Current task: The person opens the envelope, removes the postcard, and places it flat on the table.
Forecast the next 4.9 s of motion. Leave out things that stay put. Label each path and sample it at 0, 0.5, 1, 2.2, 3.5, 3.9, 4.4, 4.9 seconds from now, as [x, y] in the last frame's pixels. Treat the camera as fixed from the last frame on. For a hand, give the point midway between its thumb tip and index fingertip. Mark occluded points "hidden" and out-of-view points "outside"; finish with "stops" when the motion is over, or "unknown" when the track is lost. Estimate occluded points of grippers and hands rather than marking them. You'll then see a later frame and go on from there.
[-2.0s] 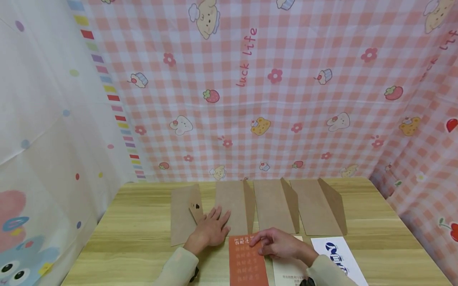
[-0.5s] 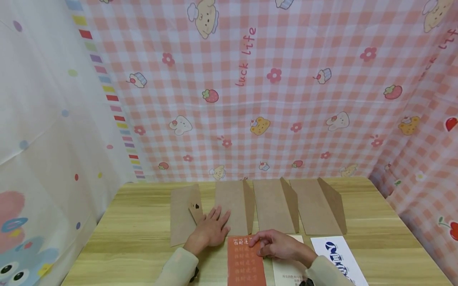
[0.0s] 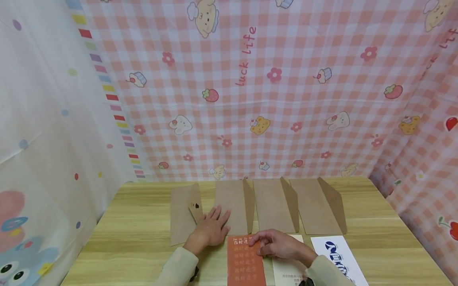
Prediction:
red-orange postcard: [245, 261] [245, 261] [245, 261] [245, 264] [232, 266] stops
right hand: [251, 245] [251, 245] [251, 244] [248, 239] [234, 220] [226, 214] [213, 213] [204, 218]

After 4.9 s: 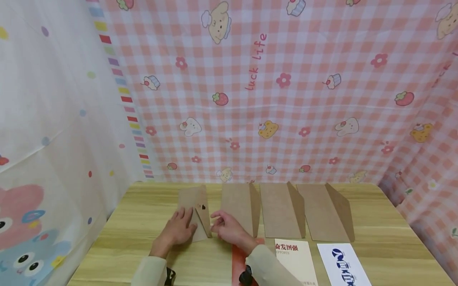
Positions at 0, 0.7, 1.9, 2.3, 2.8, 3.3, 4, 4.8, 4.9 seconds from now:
right hand: [211, 219] [208, 223] [207, 221] [209, 221] [210, 220] [212, 218] [213, 213] [211, 208] [211, 208]

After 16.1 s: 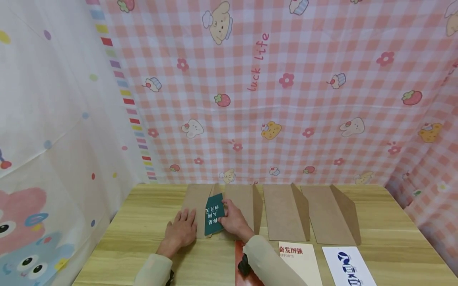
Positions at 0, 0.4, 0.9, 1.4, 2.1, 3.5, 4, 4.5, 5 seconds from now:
dark green postcard: [214, 214] [215, 214] [215, 214] [216, 214] [217, 214] [222, 217] [220, 221] [218, 228] [215, 237]
right hand: [219, 207] [220, 207] [221, 207] [221, 207] [223, 206] [229, 207] [228, 212] [225, 218] [223, 226]

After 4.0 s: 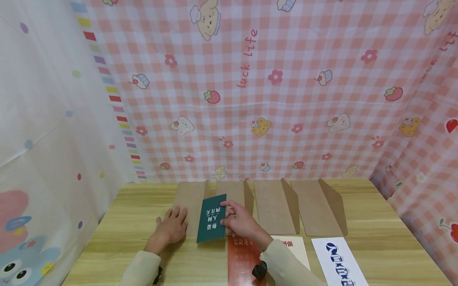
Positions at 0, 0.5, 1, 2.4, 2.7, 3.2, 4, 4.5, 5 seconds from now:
dark green postcard: [212, 218] [210, 225] [207, 234] [201, 255] [199, 259] stops
right hand: [220, 209] [217, 215] [214, 223] [209, 244] [210, 245] stops

